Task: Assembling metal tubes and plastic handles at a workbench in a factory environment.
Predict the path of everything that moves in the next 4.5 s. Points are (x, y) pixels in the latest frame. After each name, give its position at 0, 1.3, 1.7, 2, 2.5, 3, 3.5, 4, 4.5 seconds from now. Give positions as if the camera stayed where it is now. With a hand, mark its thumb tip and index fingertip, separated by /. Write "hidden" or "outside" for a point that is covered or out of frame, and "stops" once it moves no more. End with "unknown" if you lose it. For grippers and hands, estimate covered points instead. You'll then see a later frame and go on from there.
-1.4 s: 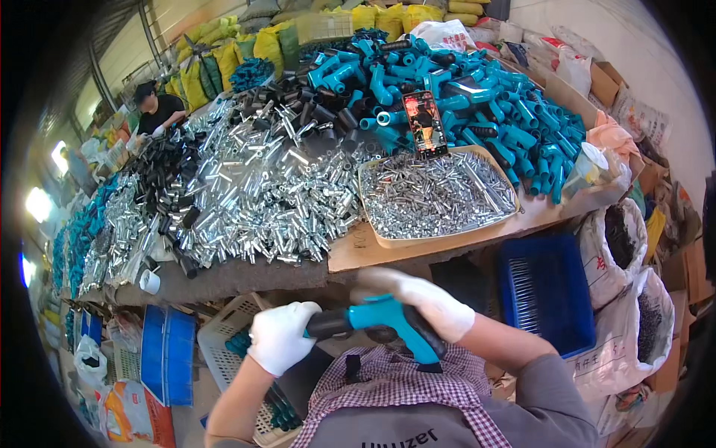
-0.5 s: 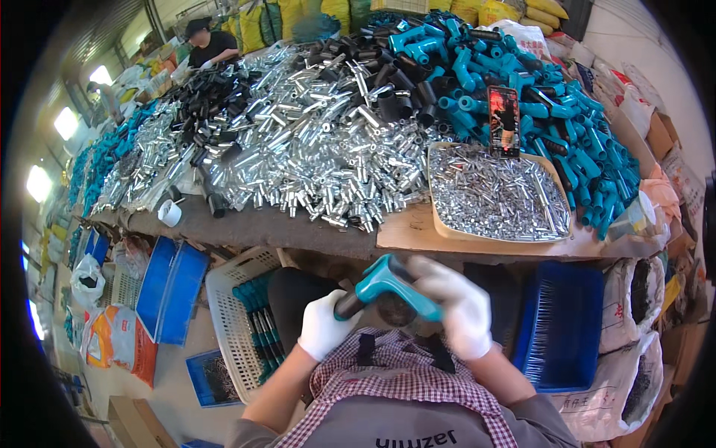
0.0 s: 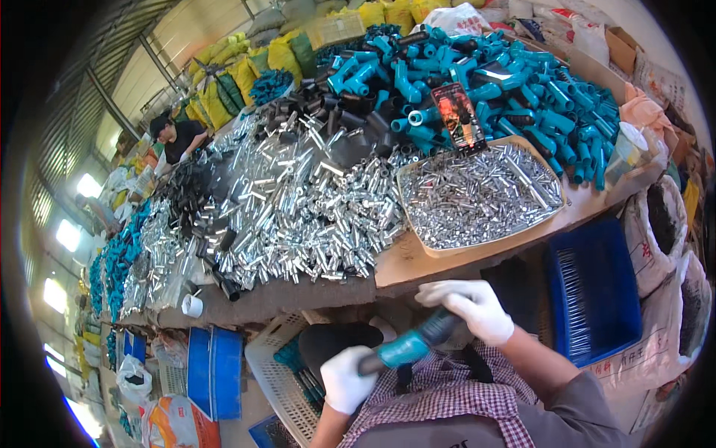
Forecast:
assembled teal and black pistol-grip tool: (412, 344) (438, 338) (445, 335) (448, 337) (444, 361) (443, 366) (447, 356) (450, 351) (441, 342)
left hand: (380, 360)/(372, 354) (343, 318)/(348, 309) (358, 350)/(356, 337) (360, 348)/(359, 337) (381, 378)/(377, 372) (382, 381)/(386, 378) (390, 381)/(391, 363) (378, 374)/(383, 360) (382, 361)/(378, 343)
right hand: (444, 300)/(428, 299) (400, 346)/(390, 312) (413, 352)/(396, 328) (413, 354)/(395, 332) (406, 383)/(397, 366) (414, 380)/(410, 380) (416, 379)/(411, 375) (409, 374)/(407, 352) (416, 360)/(412, 336)

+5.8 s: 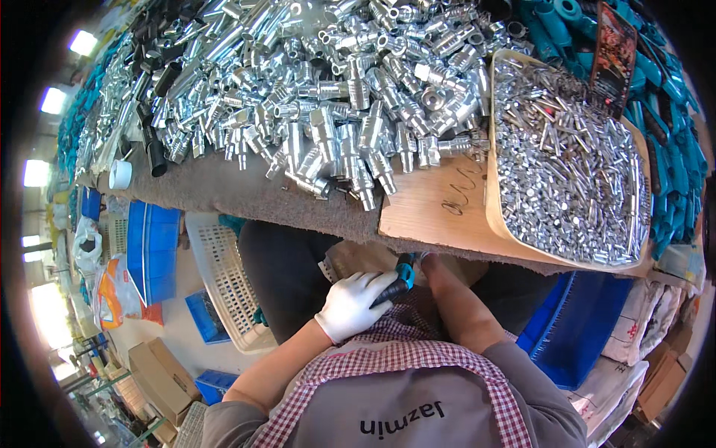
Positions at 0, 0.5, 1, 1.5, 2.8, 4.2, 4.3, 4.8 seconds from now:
assembled teal and black pistol-grip tool: (394, 288) (428, 255) (407, 267) (385, 273) (203, 296) (274, 302) (264, 304) hidden
left hand: (387, 304)/(392, 277) (440, 265)/(420, 258) (408, 294)/(401, 272) (392, 285)/(381, 273) (172, 350)/(196, 317) (304, 300)/(305, 292) (276, 306)/(277, 299) (226, 49)/(222, 39)
right hand: (404, 227)/(403, 226) (413, 232)/(412, 235) (401, 240)/(400, 245) (384, 242)/(384, 238) (269, 242)/(275, 230) (406, 288)/(398, 276) (401, 292)/(389, 273) (363, 305)/(341, 285)

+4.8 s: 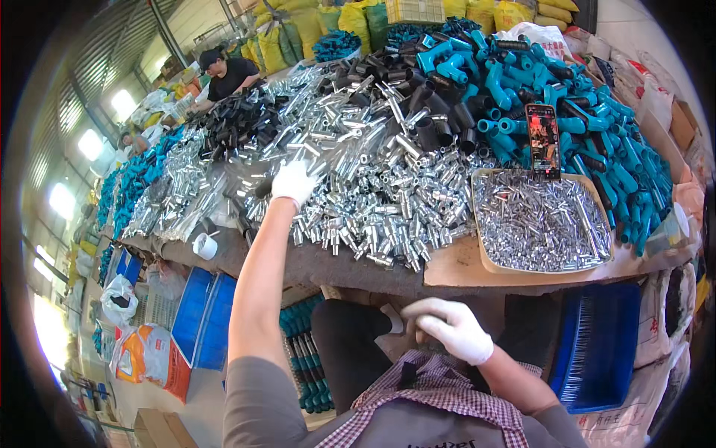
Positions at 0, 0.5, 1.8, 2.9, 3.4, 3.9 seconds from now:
smooth steel sleeve tube: hidden (421, 300) (421, 334) (396, 327) (391, 322) (436, 364)
slotted steel inner tube: hidden hidden hidden (426, 332) (430, 342) (457, 358)
left hand: (314, 176)/(309, 167) (360, 226)/(357, 213) (307, 151)/(309, 161) (404, 332)/(392, 311) (381, 319)/(373, 287) (438, 379)/(456, 353)
right hand: (420, 321)/(406, 313) (428, 279)/(394, 297) (420, 322)/(404, 329) (466, 257)/(464, 246) (459, 358)/(447, 343) (461, 371)/(454, 339)

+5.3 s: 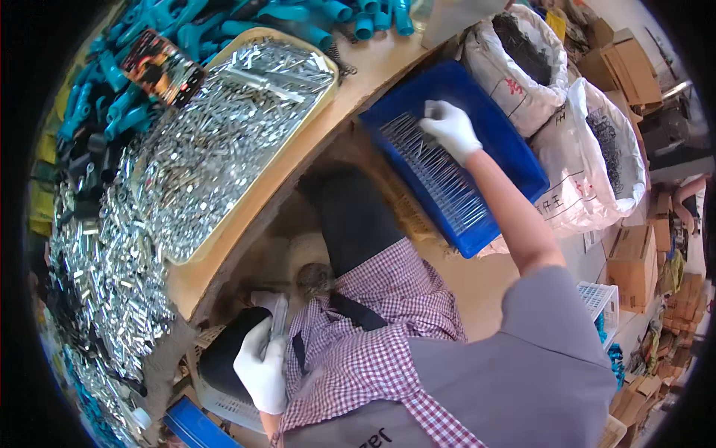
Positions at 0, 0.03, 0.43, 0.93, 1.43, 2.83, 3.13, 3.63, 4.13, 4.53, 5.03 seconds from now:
smooth steel sleeve tube: (272, 338) (273, 339) (232, 368) (226, 389) (246, 401) (251, 371) (248, 362) (247, 362) (249, 376) (249, 379) (277, 386)
slotted steel inner tube: (279, 311) (280, 311) (218, 334) (212, 362) (248, 374) (258, 343) (254, 334) (253, 335) (254, 346) (253, 350) hidden
thin steel plunger rod: (425, 132) (428, 132) (271, 334) (262, 357) (258, 324) hidden hidden hidden hidden hidden hidden
teal plastic handle housing: hidden hidden hidden hidden hidden hidden (344, 3) outside (225, 87) (274, 324) (290, 362)
left hand: (281, 343)/(268, 322) (285, 342)/(271, 321) (243, 369)/(216, 344) (226, 390)/(215, 360) (260, 398)/(240, 379) (262, 373)/(249, 357) (256, 364)/(248, 348) (258, 363)/(247, 349) (261, 375)/(248, 358) (261, 377)/(241, 358) (301, 383)/(277, 356)
right hand: (422, 126)/(424, 118) (423, 130)/(423, 123) (273, 345)/(262, 328) (269, 370)/(260, 355) (260, 324)/(259, 311) (256, 212)/(242, 207) (335, 17)/(337, 17) (325, 2)/outside (220, 126)/(223, 92) (290, 318)/(277, 300) (291, 361)/(290, 339)

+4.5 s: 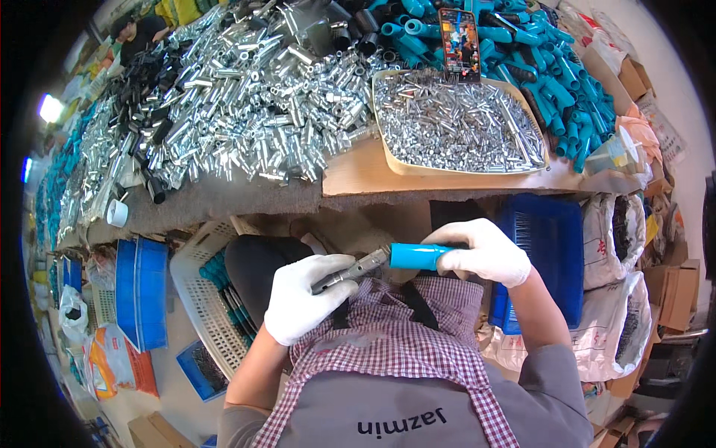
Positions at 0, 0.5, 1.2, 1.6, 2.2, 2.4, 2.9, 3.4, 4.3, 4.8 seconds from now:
smooth steel sleeve tube: (330, 282) (341, 308) hidden hidden hidden hidden hidden hidden hidden hidden
teal plastic handle housing: (423, 256) (387, 295) (402, 273) (383, 270) (354, 275) (358, 281) (355, 279) (357, 288) (370, 294) (366, 289)
small steel catch piece: hidden hidden hidden (440, 110) (366, 263) (368, 268) (368, 271) hidden hidden hidden
left hand: (348, 289)/(343, 261) (368, 320)/(367, 285) (399, 301)/(395, 267) (384, 295)/(376, 260) (367, 293)/(359, 258) (364, 300)/(356, 266) (359, 300)/(352, 266) (363, 304)/(360, 274) (355, 320)/(361, 280) (363, 318)/(366, 270)
right hand: (446, 260)/(429, 245) (396, 294)/(388, 282) (415, 208)/(406, 198) (436, 118)/(442, 112) (382, 261)/(378, 248) (377, 260)/(370, 254) (384, 264)/(378, 259) (380, 287)/(377, 275) (383, 304)/(387, 293) (378, 303)/(379, 281)

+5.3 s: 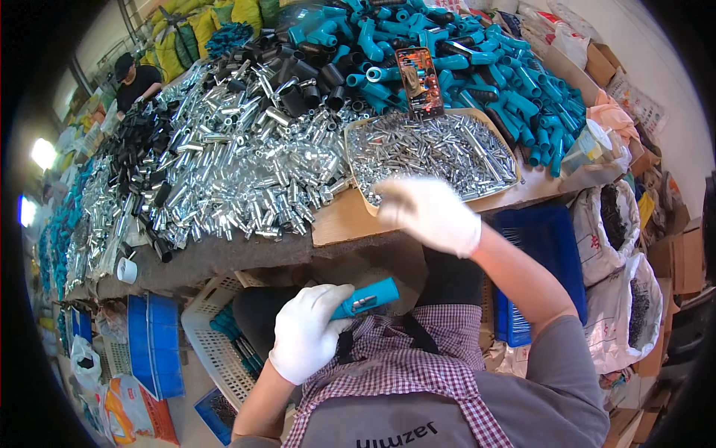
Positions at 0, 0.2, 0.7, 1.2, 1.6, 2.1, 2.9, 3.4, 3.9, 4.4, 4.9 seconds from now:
smooth steel sleeve tube: hidden hidden hidden hidden hidden hidden hidden hidden (325, 331) (303, 362) (331, 344)
teal plastic handle housing: (365, 299) (367, 304) (362, 296) (357, 289) (357, 304) (360, 302) (357, 286) (338, 270) (327, 268) (299, 307) (339, 286)
small steel stud: hidden hidden (390, 184) (371, 220) hidden hidden hidden hidden hidden hidden hidden
left hand: (350, 324)/(352, 291) (360, 330)/(351, 297) (355, 324)/(346, 288) (348, 315)/(339, 274) (353, 321)/(348, 265) (359, 321)/(351, 268) (354, 315)/(342, 283) (333, 292)/(330, 270) (318, 287)/(322, 265) (296, 324)/(298, 302) (332, 307)/(334, 285)
right hand: (386, 222)/(383, 198) (393, 181)/(396, 175) (390, 183)/(396, 178) (376, 224)/(375, 219) (359, 299)/(363, 285) (379, 312)/(360, 287) (395, 181)/(401, 178) (409, 167)/(413, 163) (372, 236)/(365, 231) (304, 211)/(302, 197) (397, 178)/(404, 174)

